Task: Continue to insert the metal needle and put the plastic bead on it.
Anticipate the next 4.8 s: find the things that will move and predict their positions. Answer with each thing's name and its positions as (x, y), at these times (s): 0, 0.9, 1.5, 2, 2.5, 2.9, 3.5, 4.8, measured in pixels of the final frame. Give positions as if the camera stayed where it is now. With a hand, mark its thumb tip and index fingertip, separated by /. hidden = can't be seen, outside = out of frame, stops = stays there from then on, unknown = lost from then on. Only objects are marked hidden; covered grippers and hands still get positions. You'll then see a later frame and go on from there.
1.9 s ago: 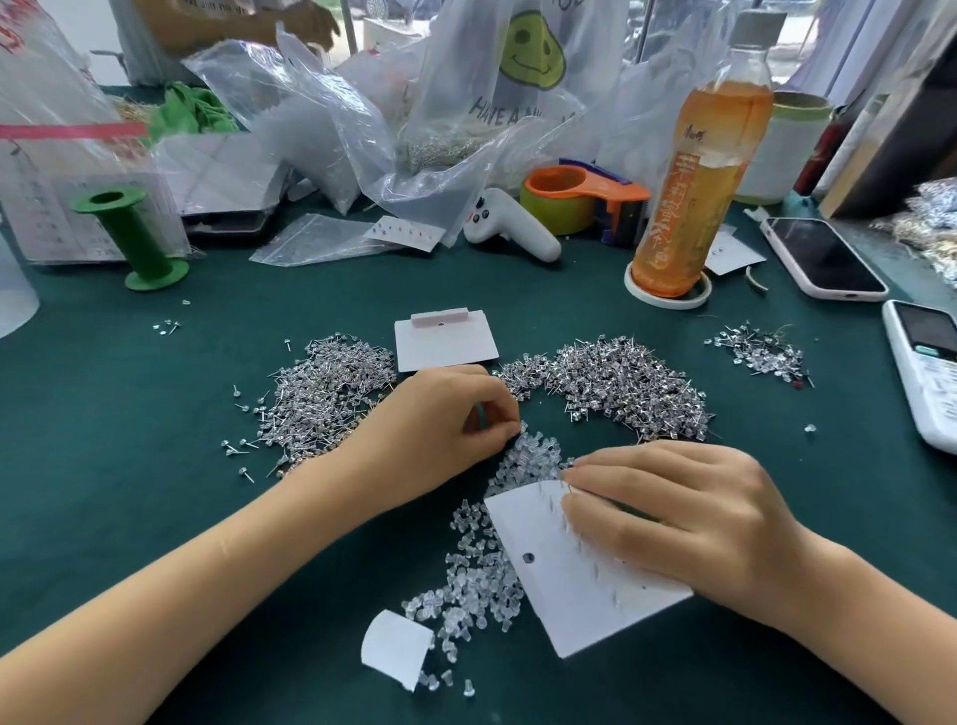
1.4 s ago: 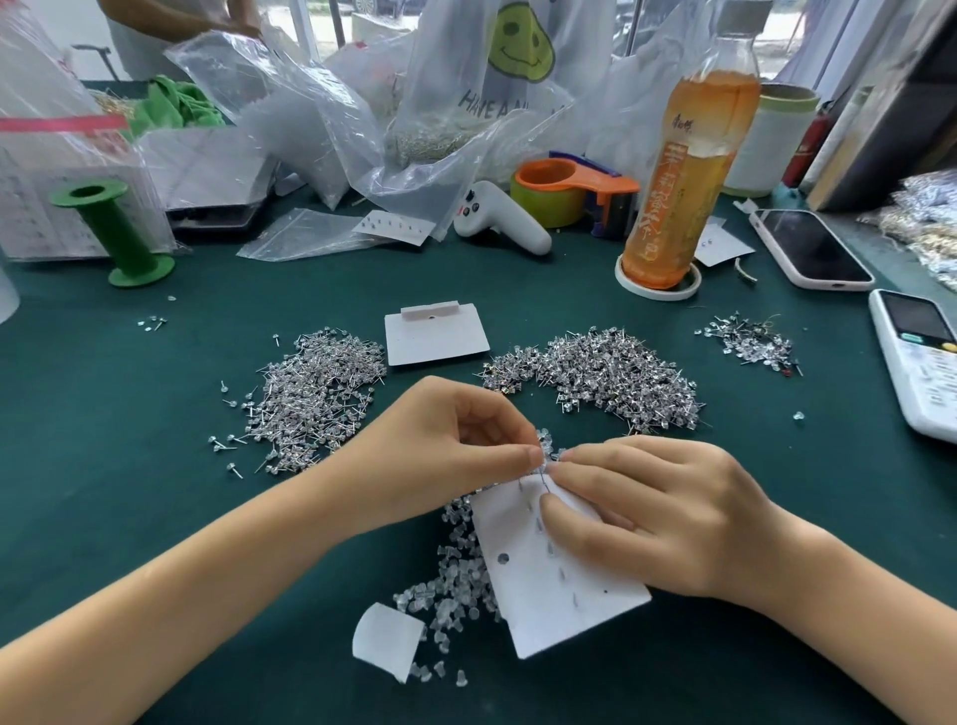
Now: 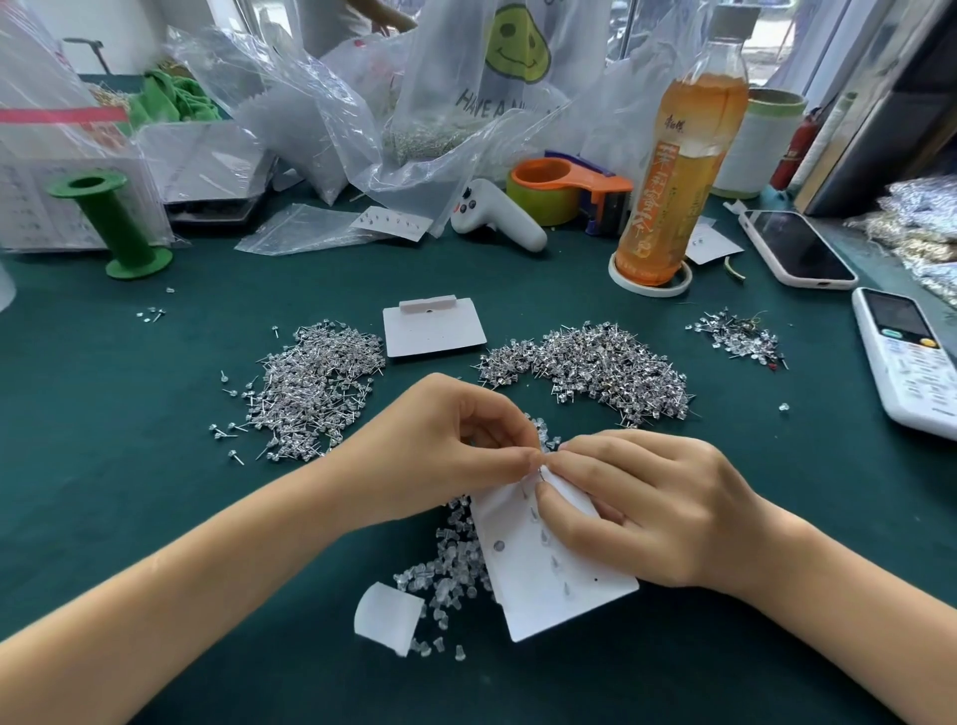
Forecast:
white earring display card: (549, 544) (555, 535) (549, 539) (550, 535) (615, 366) (599, 388) (622, 365) (576, 476)
left hand: (546, 465)/(543, 468) (547, 457)/(547, 455) (550, 459)/(546, 461) (551, 460)/(549, 465) (544, 375)/(556, 427) (541, 395)/(546, 436) (491, 420)/(497, 423) (487, 395)/(485, 404)
right hand: (556, 467)/(547, 481) (559, 455)/(549, 470) (555, 459)/(546, 475) (561, 453)/(549, 471) (560, 417)/(575, 400) (590, 416)/(566, 418) (601, 402)/(595, 384) (580, 463)/(558, 458)

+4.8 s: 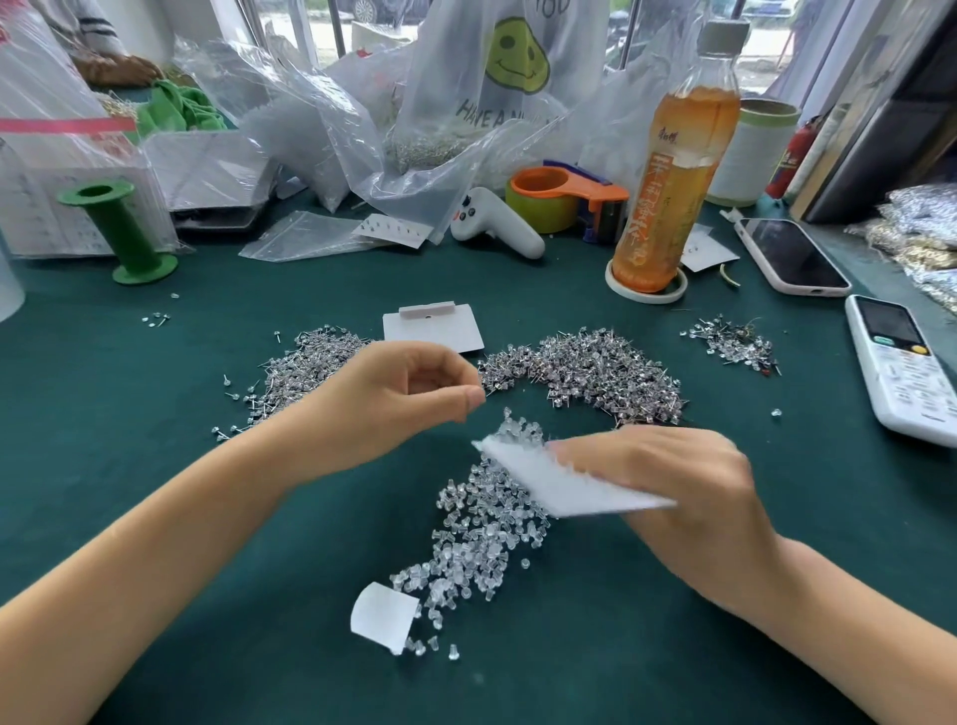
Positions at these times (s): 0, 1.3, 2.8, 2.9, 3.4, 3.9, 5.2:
white earring display card: (568, 478) (524, 550) (527, 550) (527, 551) (528, 545) (563, 381) (476, 380)
left hand: (482, 400)/(480, 408) (526, 475)/(528, 480) (533, 486)/(535, 489) (533, 487)/(536, 488) (535, 484)/(537, 485) (568, 458)/(531, 322) (491, 416)/(462, 323)
right hand: (573, 466)/(550, 461) (553, 491)/(529, 487) (557, 490)/(532, 492) (557, 491)/(533, 492) (558, 480)/(535, 485) (543, 418)/(538, 400) (547, 400)/(554, 396)

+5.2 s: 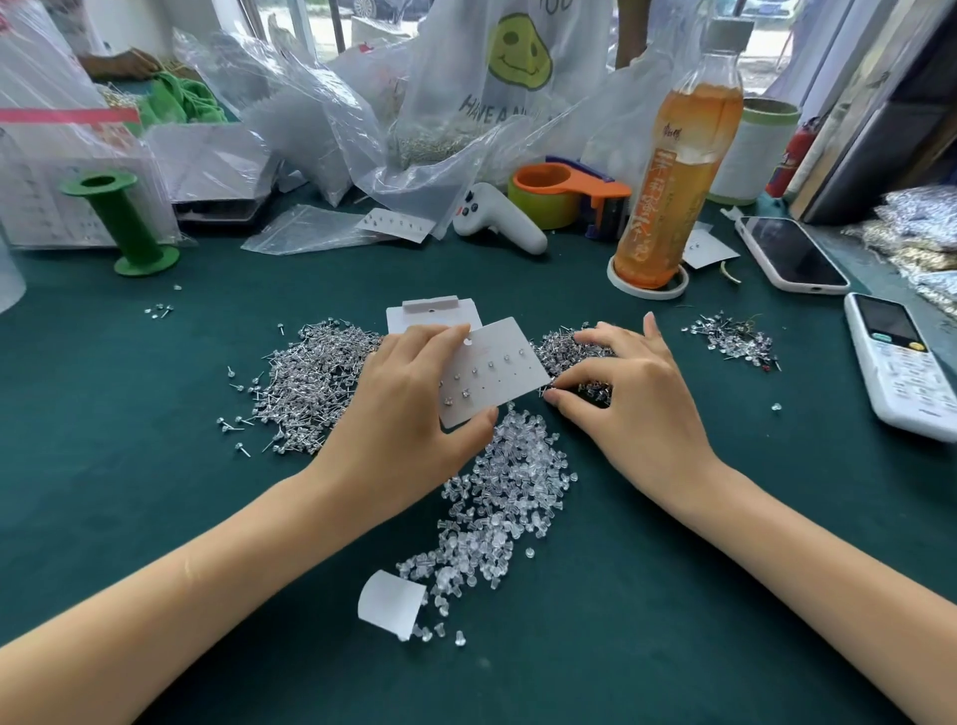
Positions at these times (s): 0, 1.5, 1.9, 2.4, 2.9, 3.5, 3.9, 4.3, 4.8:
white earring display card: (481, 372) (532, 409) (535, 418) (522, 396) (506, 385) (519, 402) (524, 406) (527, 409) (536, 403)
left hand: (496, 408)/(468, 316) (547, 459)/(534, 341) (551, 471)/(532, 340) (545, 444)/(511, 318) (523, 432)/(492, 310) (541, 454)/(517, 324) (543, 457)/(522, 325) (546, 460)/(524, 328) (546, 459)/(527, 321)
right hand: (551, 394)/(558, 390) (548, 434)/(552, 421) (553, 432)/(550, 422) (614, 358)/(615, 340) (562, 411)/(566, 395) (566, 401)/(561, 393) (568, 404)/(558, 398) (558, 409)/(550, 404) (581, 391)/(574, 355)

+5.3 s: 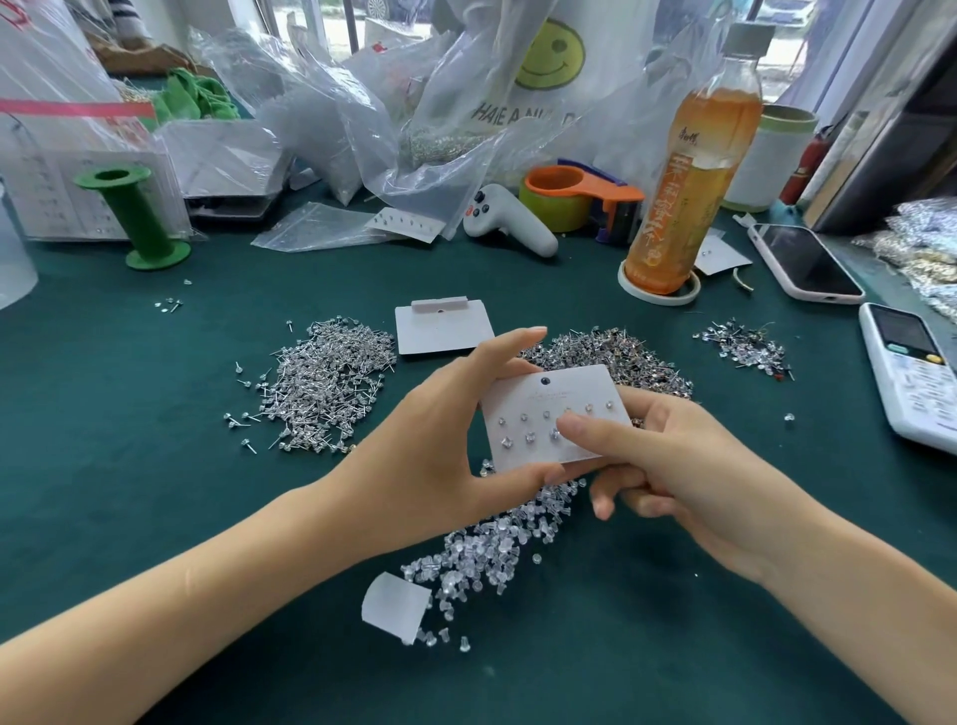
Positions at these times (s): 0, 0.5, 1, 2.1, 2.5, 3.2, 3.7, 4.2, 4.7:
white earring display card: (553, 419) (553, 415) (622, 365) (590, 389) (586, 391) (585, 393) (523, 513) (525, 527) (525, 532)
left hand: (563, 476)/(547, 331) (558, 476)/(552, 322) (491, 429)/(497, 427) (490, 456)/(489, 449) (468, 446)/(490, 437) (464, 465)/(474, 462) (507, 422)/(515, 417) (529, 474)/(545, 455) (527, 481)/(541, 465)
right hand: (559, 422)/(535, 412) (556, 447)/(539, 406) (610, 391)/(620, 349) (582, 415)/(590, 370) (578, 418)/(587, 373) (573, 419)/(587, 373) (563, 464)/(547, 474) (548, 476)/(537, 487) (550, 478)/(537, 493)

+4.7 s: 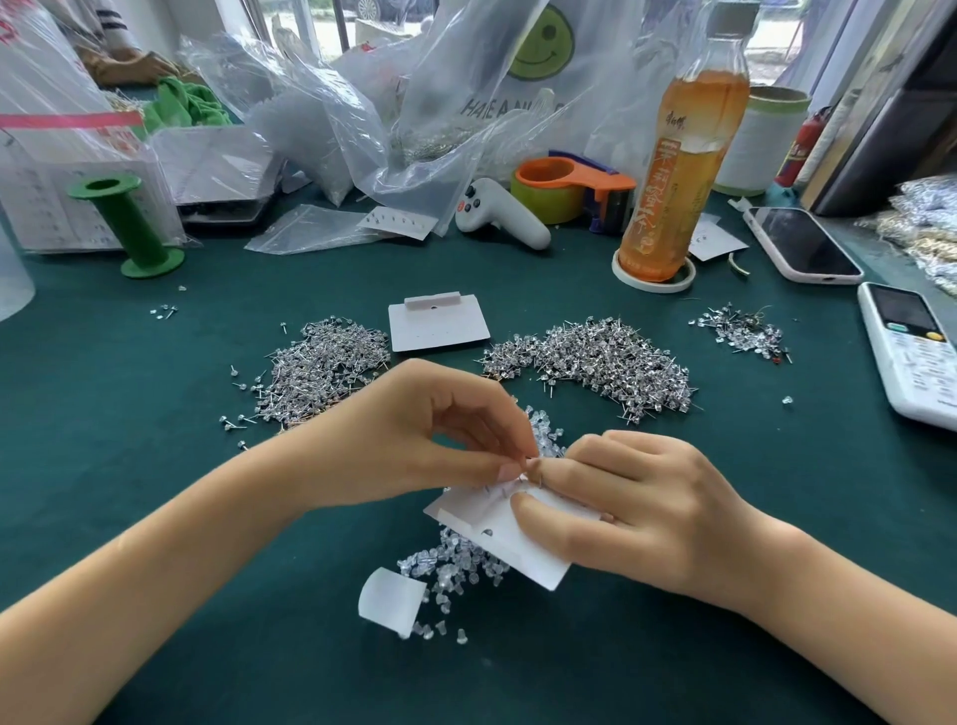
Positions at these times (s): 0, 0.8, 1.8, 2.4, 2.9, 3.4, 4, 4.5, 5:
white earring display card: (517, 522) (513, 518) (510, 516) (511, 520) (572, 395) (582, 380) (572, 394) (512, 508) (511, 511)
left hand: (518, 471)/(532, 454) (520, 472)/(537, 452) (515, 469)/(535, 449) (518, 481)/(537, 459) (479, 350)/(485, 332) (473, 458)/(484, 449) (471, 433)/(478, 432) (530, 445)/(529, 444) (541, 462)/(542, 462)
right hand: (543, 468)/(527, 483) (545, 466)/(526, 482) (541, 470)/(524, 484) (543, 470)/(524, 487) (572, 403)/(586, 384) (578, 398)/(592, 362) (569, 407)/(587, 380) (540, 456)/(523, 476) (539, 457)/(522, 472)

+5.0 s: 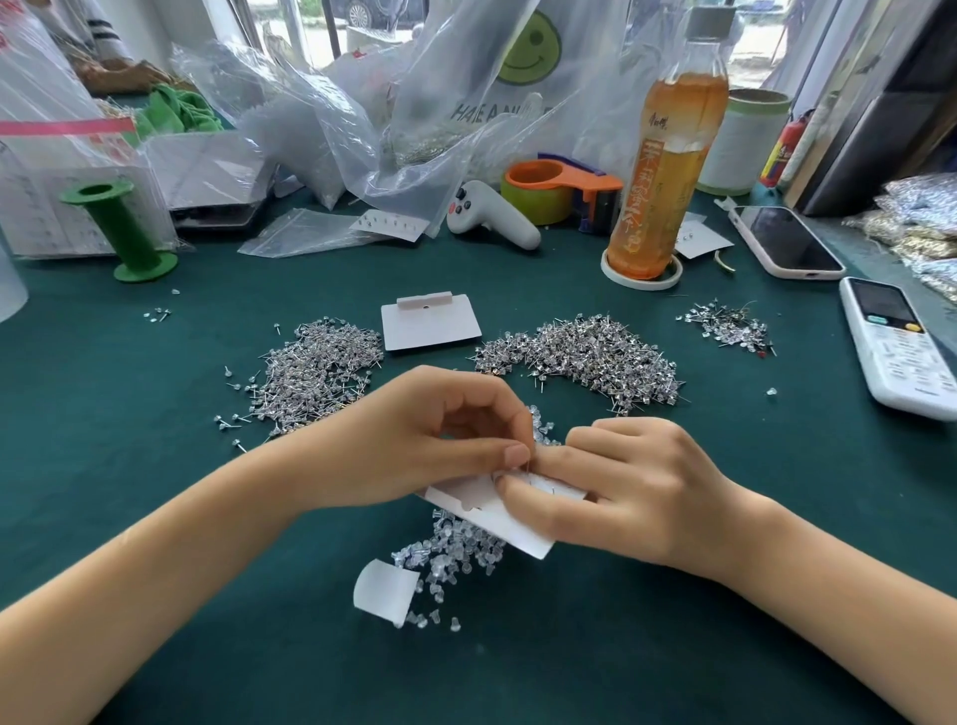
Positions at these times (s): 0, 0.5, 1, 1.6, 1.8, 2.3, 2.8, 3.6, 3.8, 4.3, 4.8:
white earring display card: (502, 501) (498, 504) (489, 494) (491, 508) (490, 508) (490, 509) (524, 379) (488, 383) (474, 382) (465, 392) (471, 397)
left hand: (531, 452)/(532, 452) (517, 462)/(530, 464) (509, 452)/(519, 453) (513, 466)/(523, 468) (511, 468)/(521, 470) (511, 473)/(523, 476) (486, 311)/(508, 297) (520, 428)/(497, 326) (507, 424)/(481, 334) (493, 438)/(467, 351) (503, 442)/(486, 347)
right hand: (530, 449)/(512, 462) (532, 452)/(507, 473) (523, 448)/(499, 458) (529, 453)/(500, 474) (532, 452)/(500, 472) (535, 447)/(500, 472) (526, 402)/(518, 372) (559, 325)/(550, 350) (565, 379)/(578, 389) (533, 372)/(538, 374) (541, 375)/(555, 378)

